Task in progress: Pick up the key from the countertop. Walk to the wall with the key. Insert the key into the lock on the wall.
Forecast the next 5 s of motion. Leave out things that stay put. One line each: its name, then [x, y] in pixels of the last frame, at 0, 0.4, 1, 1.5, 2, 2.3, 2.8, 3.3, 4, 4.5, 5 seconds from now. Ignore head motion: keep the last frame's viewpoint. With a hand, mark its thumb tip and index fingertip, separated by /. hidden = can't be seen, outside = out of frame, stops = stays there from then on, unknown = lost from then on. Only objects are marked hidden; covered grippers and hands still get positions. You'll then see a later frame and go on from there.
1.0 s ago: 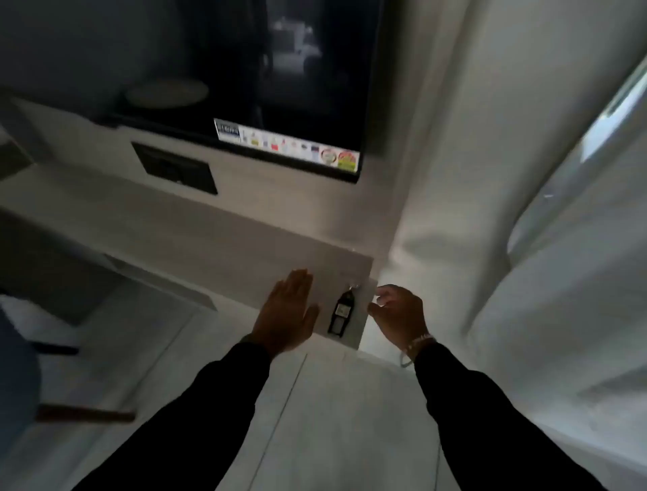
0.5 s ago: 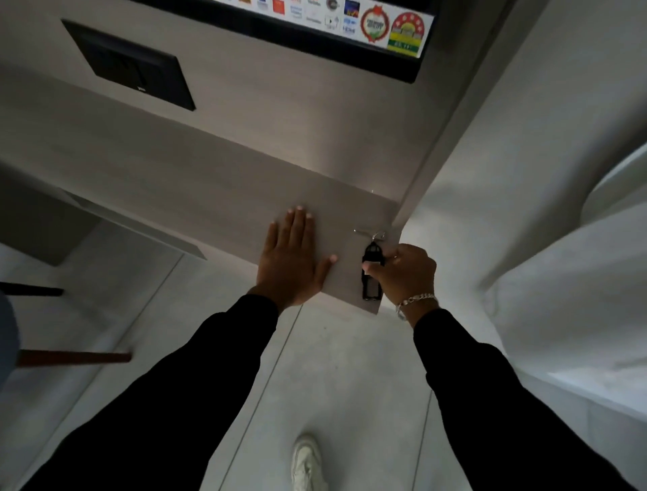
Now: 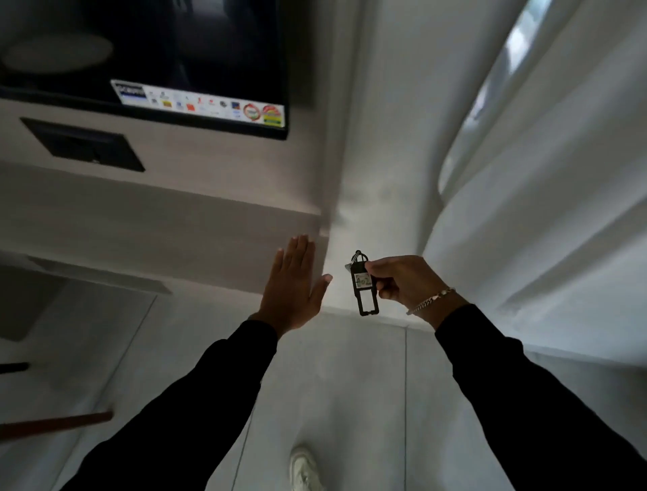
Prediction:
key with black QR-code fob: [362, 281] [613, 304] outside outside outside outside outside outside outside outside outside
left hand: [328, 275]/[309, 242] [535, 255]/[508, 193] outside outside outside outside outside outside outside outside outside
right hand: [366, 271]/[366, 274] [601, 278]/[583, 279] outside outside outside outside outside outside outside outside outside

